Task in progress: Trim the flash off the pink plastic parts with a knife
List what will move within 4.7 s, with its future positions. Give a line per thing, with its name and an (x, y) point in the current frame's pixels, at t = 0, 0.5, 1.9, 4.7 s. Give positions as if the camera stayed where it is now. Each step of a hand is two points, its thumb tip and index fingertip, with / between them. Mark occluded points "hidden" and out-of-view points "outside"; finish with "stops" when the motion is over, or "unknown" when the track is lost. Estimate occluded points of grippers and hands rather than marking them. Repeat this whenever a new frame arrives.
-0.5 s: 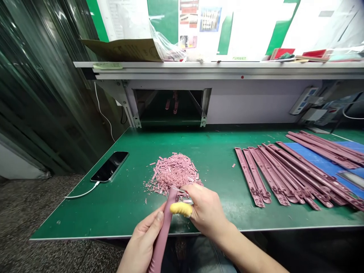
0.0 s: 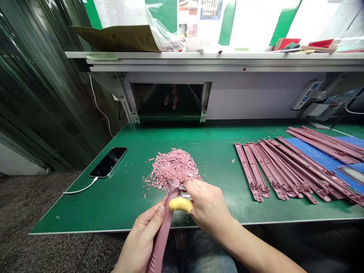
red-handled knife: (187, 194) hidden (187, 234) (203, 261)
long pink plastic part: hidden (141, 219) (143, 247) outside

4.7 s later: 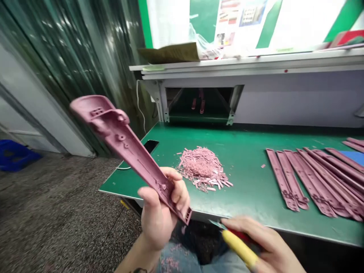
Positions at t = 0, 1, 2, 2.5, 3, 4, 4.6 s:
red-handled knife: (233, 232) (218, 200) (225, 198) (214, 200) (224, 199) (219, 197) (219, 208)
long pink plastic part: (136, 158) (156, 156) (177, 165) (176, 163) (170, 194) (168, 173) (191, 187)
left hand: (143, 190)/(178, 182) (163, 175)/(189, 171) (185, 182)/(207, 185) (191, 188)/(209, 188) (192, 207)/(209, 188) (183, 194)/(201, 187) (194, 173)/(183, 155)
right hand: (228, 241)/(219, 225) (216, 202)/(211, 201) (220, 216)/(217, 202) (210, 201)/(221, 206) (226, 197)/(226, 208) (213, 202)/(220, 199) (202, 221)/(202, 187)

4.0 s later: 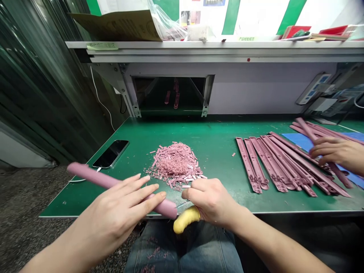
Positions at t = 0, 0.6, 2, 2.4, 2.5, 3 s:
red-handled knife: (187, 202) (185, 217) (179, 98) (198, 139) (201, 162) (199, 176)
long pink plastic part: (121, 187) (150, 199) hidden hidden hidden hidden
long pink plastic part: (176, 101) (176, 101) (170, 98) (157, 139) (164, 176) (167, 188)
left hand: (143, 209)/(165, 196) (153, 182)/(144, 158) unknown
right hand: (178, 212)/(189, 202) (162, 242)/(167, 194) (174, 101)/(176, 101) (178, 145)/(178, 147) (185, 177)/(180, 177) (181, 172)/(178, 176)

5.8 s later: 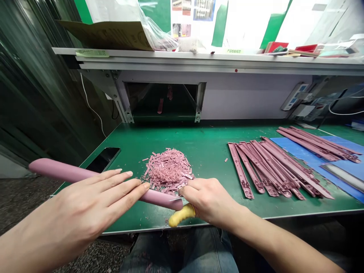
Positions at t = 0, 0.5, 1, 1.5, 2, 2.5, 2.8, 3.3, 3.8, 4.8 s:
red-handled knife: (182, 197) (185, 203) (187, 183) (181, 187) (162, 232) outside (188, 207) (178, 173) (160, 229) (180, 211)
long pink plastic part: (105, 183) (130, 205) (150, 222) (157, 231) (152, 226) (142, 205) (139, 212) (156, 224) (152, 237) (156, 262)
right hand: (176, 207)/(189, 202) (187, 199)/(192, 209) (189, 192)/(181, 193) (169, 195)/(185, 194) (155, 239)/(172, 241) outside (179, 217)/(180, 203) (167, 186)/(178, 182) (151, 249)/(166, 240) (166, 229)/(187, 222)

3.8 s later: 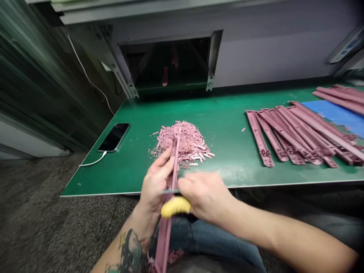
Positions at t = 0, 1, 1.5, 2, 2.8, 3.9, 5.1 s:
red-handled knife: (176, 191) (195, 176) (196, 180) (208, 181) (178, 189) (197, 181) (184, 180)
long pink plastic part: (169, 197) (176, 216) (177, 217) (138, 209) (36, 156) (117, 159) (138, 210)
left hand: (175, 158)/(174, 146) (179, 196)/(181, 176) (177, 204)/(182, 188) (132, 200)/(143, 176) (92, 204)/(123, 154) (134, 180)/(160, 170) (156, 207)/(166, 176)
right hand: (169, 207)/(183, 200) (183, 190)/(203, 186) (183, 193)/(202, 188) (200, 184)/(190, 173) (181, 191)/(175, 189) (186, 194)/(181, 179) (180, 178)/(187, 183)

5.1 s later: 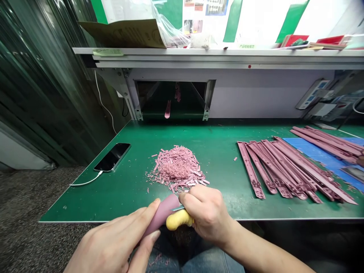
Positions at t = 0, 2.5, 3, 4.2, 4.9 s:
red-handled knife: (182, 208) (201, 196) (199, 187) (186, 211) (187, 189)
long pink plastic part: (168, 109) (179, 191) (157, 213) (126, 215) (159, 214)
left hand: (152, 237)/(167, 204) (191, 197)/(188, 206) (159, 210)/(169, 202) (131, 218)/(132, 208) (158, 193)/(166, 199)
right hand: (179, 206)/(184, 212) (181, 194)/(182, 195) (202, 190)/(190, 182) (189, 215)/(176, 199) (189, 195)/(179, 191)

